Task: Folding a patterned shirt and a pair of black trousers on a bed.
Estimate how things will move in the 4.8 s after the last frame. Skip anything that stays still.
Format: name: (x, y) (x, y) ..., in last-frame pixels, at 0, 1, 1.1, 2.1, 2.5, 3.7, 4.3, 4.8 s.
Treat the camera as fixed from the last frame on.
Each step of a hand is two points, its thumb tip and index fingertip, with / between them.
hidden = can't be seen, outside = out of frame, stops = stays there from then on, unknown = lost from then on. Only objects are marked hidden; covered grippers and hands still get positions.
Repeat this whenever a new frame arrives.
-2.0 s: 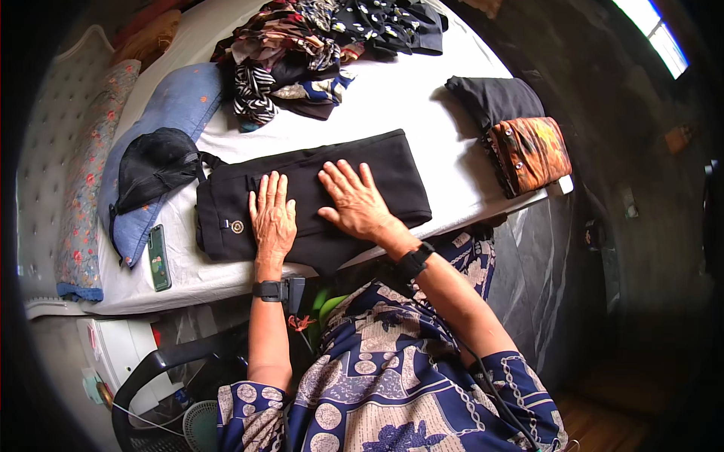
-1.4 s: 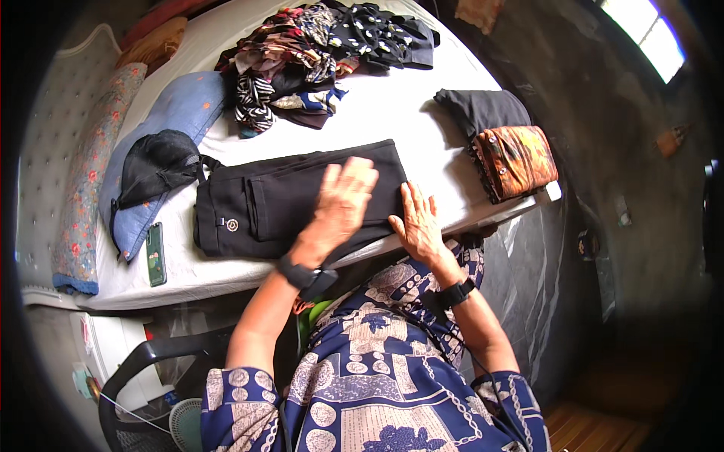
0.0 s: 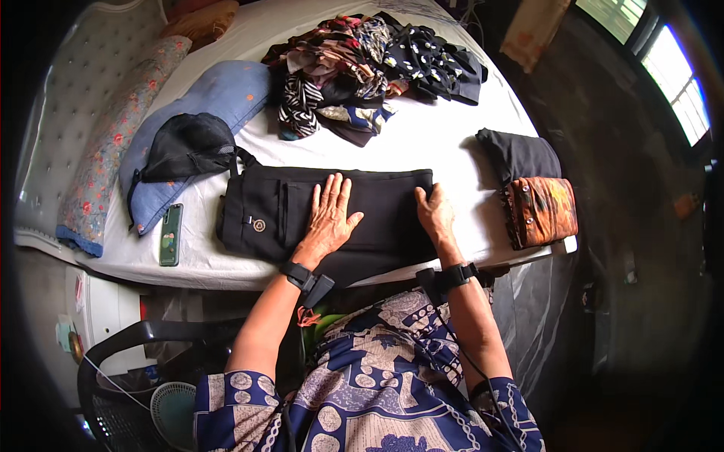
left hand: (359, 214)/(347, 179) (378, 209)/(371, 175) (379, 208)/(372, 174) (362, 198)/(347, 168) (306, 182)/(294, 162) (298, 236)/(277, 203) (355, 214)/(359, 188) (356, 215)/(359, 189)
right hand: (422, 188)/(434, 193) (432, 222)/(449, 215) (432, 223)/(448, 217) (415, 211)/(425, 190) (414, 212)/(423, 191) unknown

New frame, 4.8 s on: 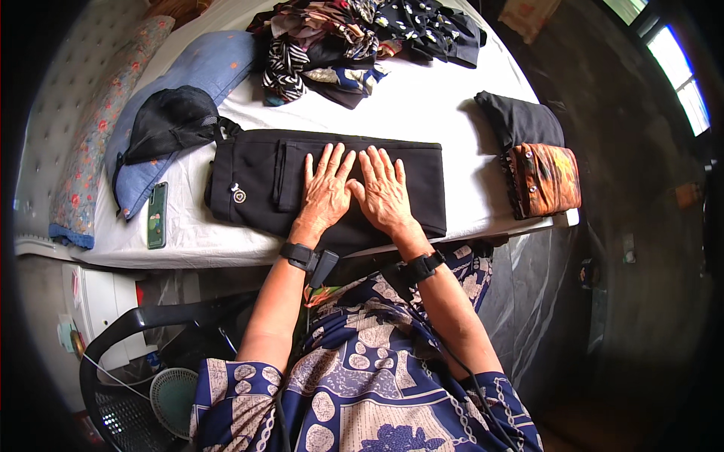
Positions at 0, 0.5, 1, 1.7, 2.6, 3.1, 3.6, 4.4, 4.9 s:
black trousers: (328, 188) (328, 188) (328, 188) (328, 188) (328, 188) (328, 188) (322, 190) (361, 191) (363, 190)
left hand: (348, 181)/(351, 153) (354, 180)/(354, 151) (312, 175)/(309, 147) (316, 172)/(311, 145) (311, 173)/(307, 148) (228, 206)/(213, 207) (227, 185)/(221, 184) (326, 215)/(337, 191) (331, 216)/(331, 193)

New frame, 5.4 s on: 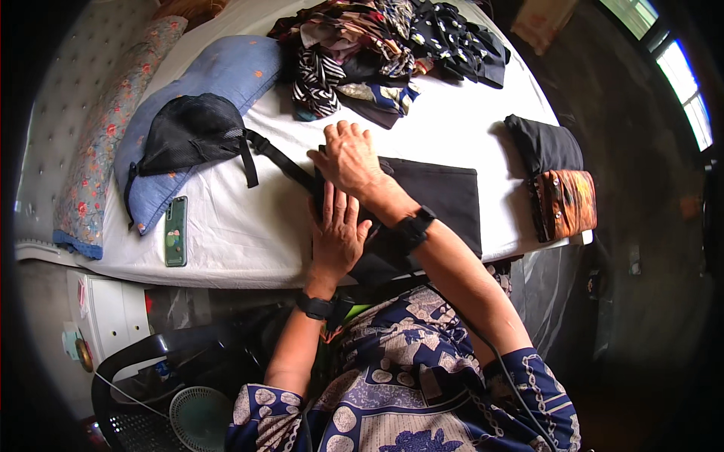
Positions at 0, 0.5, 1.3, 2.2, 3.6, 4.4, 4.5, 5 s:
black trousers: (396, 211) (400, 210) (394, 211) (400, 212) (408, 212) (451, 204) (447, 205) (444, 204)
left hand: (366, 224)/(353, 193) (365, 236)/(357, 194) (365, 224)/(354, 191) (364, 221)/(357, 188) (364, 205)/(349, 199) (463, 228)/(464, 206) (456, 219)/(458, 193) (462, 245)/(468, 209)
right hand: (314, 155)/(332, 137) (317, 147)/(332, 148) (342, 148)/(358, 126) (334, 217)/(358, 171) (407, 172)/(404, 176) (462, 177)/(456, 191) (464, 177)/(459, 189) (465, 185)/(472, 184)

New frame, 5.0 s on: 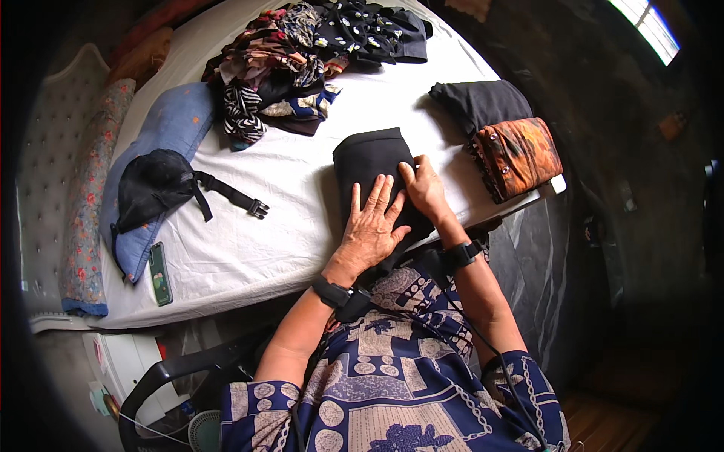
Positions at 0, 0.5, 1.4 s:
left hand: (407, 227)/(403, 191) (374, 181)/(361, 153) (379, 190)/(357, 154)
right hand: (399, 167)/(410, 164) (394, 199)/(423, 171) (385, 180)/(404, 148)

